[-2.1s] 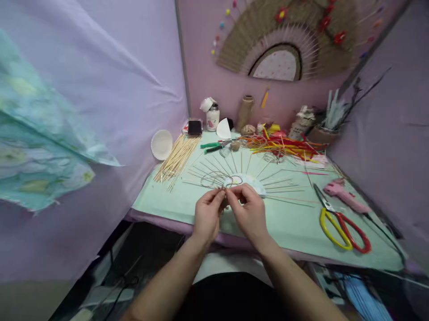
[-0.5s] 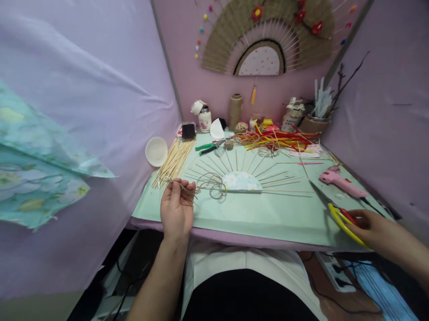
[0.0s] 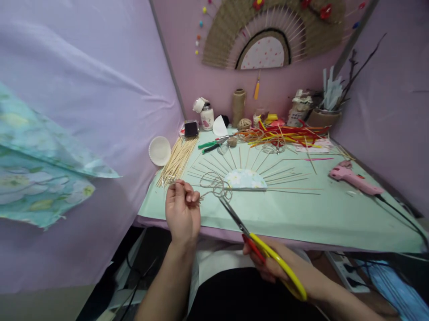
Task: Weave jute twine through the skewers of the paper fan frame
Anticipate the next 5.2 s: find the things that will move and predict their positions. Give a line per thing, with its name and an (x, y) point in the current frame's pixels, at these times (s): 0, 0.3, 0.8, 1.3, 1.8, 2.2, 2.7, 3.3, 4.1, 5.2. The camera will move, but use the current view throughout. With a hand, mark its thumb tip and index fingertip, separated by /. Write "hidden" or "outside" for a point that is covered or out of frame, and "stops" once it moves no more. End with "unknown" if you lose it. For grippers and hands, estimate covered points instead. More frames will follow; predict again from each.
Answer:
red and yellow handled scissors: (253, 241) (233, 235) (230, 230) (325, 199) (333, 196) (328, 205) (328, 205) (328, 205) (328, 205) (344, 201)
long strand of jute twine: (216, 185) (215, 188) (216, 189) (216, 187) (216, 187) (204, 182) (198, 184) (198, 185) (211, 190) (261, 198)
bunch of short jute twine pieces: (184, 188) (184, 191) (192, 190) (188, 192) (181, 193) (177, 195) (195, 193) (199, 192) (195, 184) (203, 180)
left hand: (181, 182)/(183, 184) (184, 184)/(186, 186) (192, 187)/(193, 189) (189, 186)/(190, 189) (182, 187)/(183, 189) (178, 188)/(180, 190) (195, 188)/(197, 188) (201, 189)/(202, 187) (193, 177)/(195, 179) (197, 174)/(199, 180)
right hand: (261, 261)/(250, 254) (239, 249)/(230, 250) (227, 231)/(230, 250) (320, 208)/(329, 212) (323, 194)/(324, 193) (209, 203)/(207, 204) (201, 189)/(202, 193) (204, 194)/(208, 197) (211, 197)/(206, 186) (346, 216)/(363, 226)

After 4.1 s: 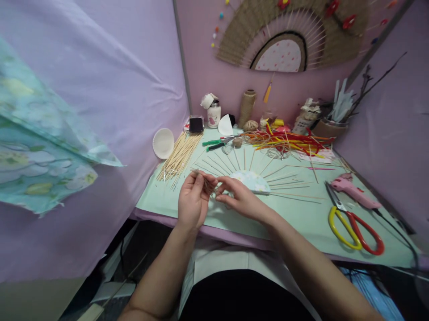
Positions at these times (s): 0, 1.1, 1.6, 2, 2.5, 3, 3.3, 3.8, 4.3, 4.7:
red and yellow handled scissors: (345, 215) (350, 213) (355, 224) (326, 227) (258, 233) (262, 235) (336, 220) (354, 216) (348, 209) (348, 209)
long strand of jute twine: (219, 189) (268, 202) (267, 204) (269, 206) (267, 205) (267, 204) (267, 204) (267, 204) (247, 194) (239, 191)
bunch of short jute twine pieces: (204, 181) (211, 178) (204, 179) (209, 182) (212, 189) (212, 190) (205, 187) (210, 186) (214, 192) (219, 191)
left hand: (204, 174)/(205, 176) (205, 171)/(208, 177) (199, 170)/(202, 176) (205, 176)/(211, 183) (207, 186)/(213, 192) (207, 186)/(213, 192) (202, 181)/(206, 186) (209, 181)/(211, 186) (212, 184)/(214, 190) (216, 186)/(221, 191)
right hand: (217, 196)/(213, 185) (346, 227)/(362, 239) (360, 240)/(368, 244) unknown

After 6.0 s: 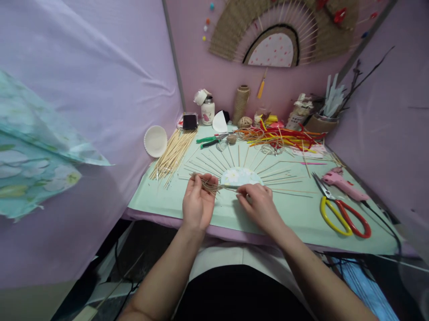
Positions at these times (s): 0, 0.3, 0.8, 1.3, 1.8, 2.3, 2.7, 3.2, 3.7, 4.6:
red and yellow handled scissors: (334, 203) (334, 203) (344, 206) (346, 253) (271, 248) (266, 238) (260, 236) (356, 225) (340, 204) (340, 204)
long strand of jute twine: (231, 189) (241, 199) (246, 199) (244, 202) (240, 201) (242, 201) (237, 203) (237, 203) (237, 203) (242, 208)
bunch of short jute twine pieces: (206, 184) (203, 184) (204, 179) (207, 180) (204, 186) (213, 191) (211, 192) (204, 187) (201, 188) (232, 189)
left hand: (200, 175)/(201, 177) (197, 174)/(198, 176) (199, 170)/(200, 175) (203, 175)/(206, 178) (201, 182)/(205, 187) (209, 187)/(214, 192) (209, 188)/(213, 193) (202, 182)/(204, 186) (196, 182)/(198, 185) (238, 189)/(236, 195)
right hand: (238, 196)/(236, 196) (305, 205)/(307, 196) (334, 211)/(346, 222) (320, 255)/(291, 257) (259, 242)/(257, 272) (252, 229)/(243, 252) (248, 229)/(241, 249) (347, 228)/(358, 235) (292, 199)/(287, 192) (242, 190)/(244, 192)

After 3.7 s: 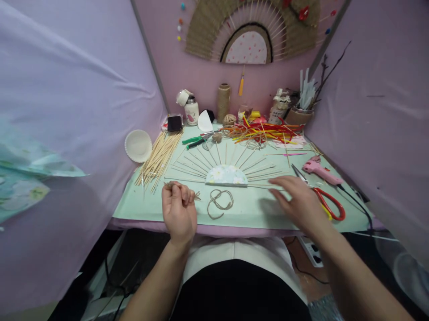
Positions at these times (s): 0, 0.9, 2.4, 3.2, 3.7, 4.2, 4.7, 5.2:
red and yellow handled scissors: (316, 192) (316, 192) (320, 205) (289, 192) (339, 196) (257, 231) (240, 236) (226, 221)
long strand of jute twine: (220, 202) (226, 205) (224, 203) (233, 177) (244, 181) (235, 196) stops
bunch of short jute twine pieces: (182, 190) (215, 188) (188, 171) (183, 178) (170, 167) (172, 175) (178, 188) (189, 203)
left hand: (177, 184)/(179, 187) (220, 187)/(220, 193) (191, 166)/(194, 170) (186, 174)/(189, 179) (170, 159)/(174, 164) (170, 171)/(176, 174) (179, 186)/(184, 187) (193, 201)/(199, 202)
right hand: (273, 191)/(269, 185) (225, 188)/(227, 189) (312, 217)/(314, 209) (288, 185)/(284, 204) (339, 192)/(327, 205) (255, 234)/(247, 248) (238, 236)/(232, 253) (220, 217)/(216, 236)

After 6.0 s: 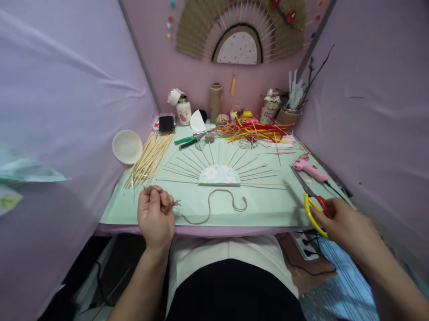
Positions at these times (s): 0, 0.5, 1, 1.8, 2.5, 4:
red and yellow handled scissors: (312, 201) (299, 188) (299, 193) (299, 193) (299, 193) (264, 238)
long strand of jute twine: (216, 196) (216, 196) (224, 193) (239, 203) (208, 207) (217, 194)
bunch of short jute twine pieces: (160, 195) (153, 195) (153, 197) (199, 207) (199, 204) (176, 184)
left hand: (159, 188)/(160, 192) (151, 187)/(154, 191) (150, 188)/(152, 191) (193, 194)/(198, 192) (198, 193)/(201, 196) (173, 178)/(178, 184)
right hand: (308, 204)/(323, 211) (288, 187)/(287, 185) (199, 219)/(200, 222) (207, 204)/(207, 206) (211, 204)/(210, 202) (270, 243)/(255, 250)

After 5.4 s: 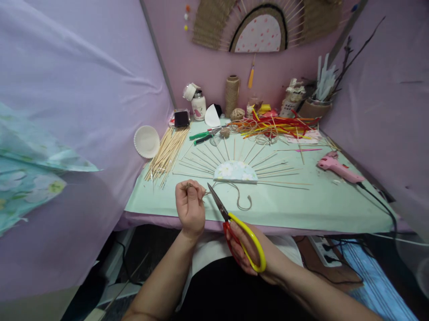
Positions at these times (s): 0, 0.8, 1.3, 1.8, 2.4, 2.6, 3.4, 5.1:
red and yellow handled scissors: (232, 223) (339, 195) (333, 196) (333, 196) (333, 196) (333, 196) (333, 196) (274, 243)
long strand of jute twine: (238, 193) (238, 193) (216, 184) (216, 206) (208, 192) (208, 192) (218, 190) (229, 191)
bunch of short jute twine pieces: (193, 188) (188, 185) (196, 191) (201, 190) (204, 191) (204, 192) (191, 181) (196, 182)
left hand: (194, 185)/(196, 190) (185, 177)/(188, 182) (193, 181)/(196, 185) (205, 184)/(206, 186) (205, 185)/(209, 184) (205, 185)/(210, 185) (183, 172)/(185, 177) (189, 177)/(196, 183)
right hand: (230, 219)/(226, 236) (342, 200)/(351, 210) (221, 182)/(215, 177) (214, 184)/(216, 189) (210, 193)/(213, 200) (210, 193)/(213, 200) (235, 193)/(234, 199) (271, 251)/(258, 262)

